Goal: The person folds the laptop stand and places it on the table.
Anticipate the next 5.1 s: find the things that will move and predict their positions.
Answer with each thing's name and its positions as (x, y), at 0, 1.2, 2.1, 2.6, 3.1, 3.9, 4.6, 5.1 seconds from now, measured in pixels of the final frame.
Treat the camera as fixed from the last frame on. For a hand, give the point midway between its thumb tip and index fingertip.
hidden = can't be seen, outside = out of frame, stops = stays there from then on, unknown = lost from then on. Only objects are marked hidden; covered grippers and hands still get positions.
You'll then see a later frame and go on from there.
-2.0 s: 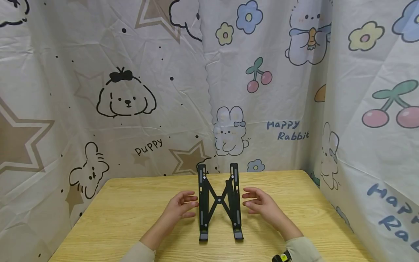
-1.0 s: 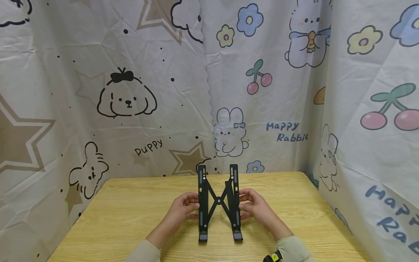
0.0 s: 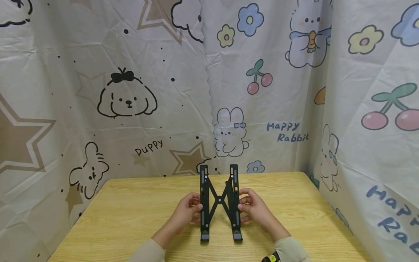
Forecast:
left hand: (202, 199) (207, 199) (210, 198) (210, 199) (209, 203) (214, 205) (210, 202) (212, 201)
right hand: (237, 197) (226, 197) (223, 197) (223, 199) (229, 188) (223, 166) (219, 168) (223, 168)

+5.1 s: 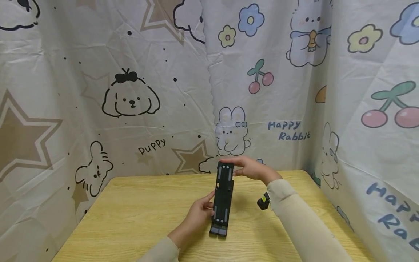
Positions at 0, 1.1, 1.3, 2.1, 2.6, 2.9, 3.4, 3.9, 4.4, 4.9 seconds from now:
left hand: (214, 199) (215, 194) (215, 195) (215, 216) (209, 212) (205, 210) (203, 208) (208, 198) (216, 190) (219, 188)
right hand: (225, 167) (232, 167) (232, 167) (233, 167) (234, 168) (233, 168) (233, 169) (237, 171) (242, 183) (245, 193)

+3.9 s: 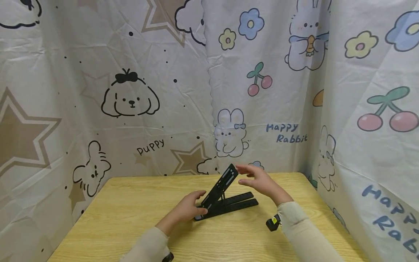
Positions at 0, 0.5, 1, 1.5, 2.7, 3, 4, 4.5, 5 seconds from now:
left hand: (207, 199) (214, 191) (217, 189) (218, 188) (216, 185) stops
right hand: (235, 172) (240, 184) (243, 194) (247, 197) (247, 201) (246, 203) (243, 214) stops

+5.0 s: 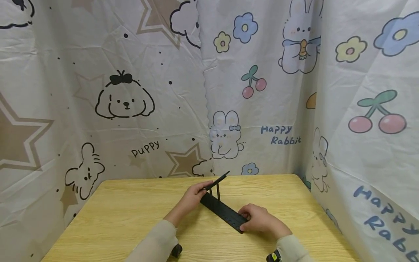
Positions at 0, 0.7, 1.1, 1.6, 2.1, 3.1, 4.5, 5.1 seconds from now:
black folding laptop stand: (218, 202) (218, 202) (218, 202) (217, 203) (215, 204) (212, 206) (208, 207) (208, 207)
left hand: (210, 184) (208, 184) (209, 184) (208, 184) (208, 184) (206, 183) (203, 183) (199, 185)
right hand: (238, 219) (241, 211) (238, 214) (235, 217) (230, 221) (224, 223) (215, 227) (217, 218)

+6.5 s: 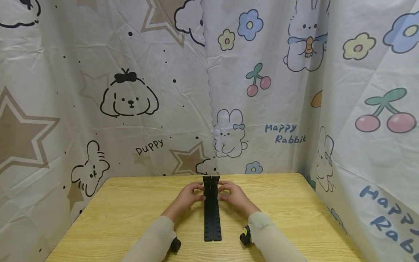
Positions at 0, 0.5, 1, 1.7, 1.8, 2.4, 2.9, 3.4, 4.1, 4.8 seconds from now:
left hand: (205, 192) (206, 195) (206, 195) (205, 192) (206, 192) (206, 189) stops
right hand: (217, 193) (217, 195) (216, 195) (216, 193) (216, 193) (215, 191) (214, 187) (214, 187) (215, 182) (214, 186)

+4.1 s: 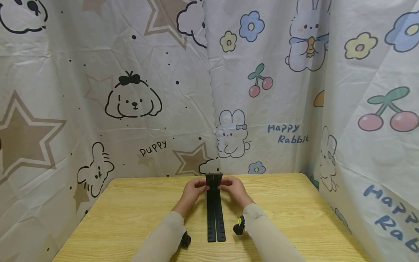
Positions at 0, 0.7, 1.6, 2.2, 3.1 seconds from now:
left hand: (208, 183) (208, 186) (209, 194) (209, 200) (208, 203)
right hand: (218, 182) (217, 186) (217, 194) (217, 198) (218, 200)

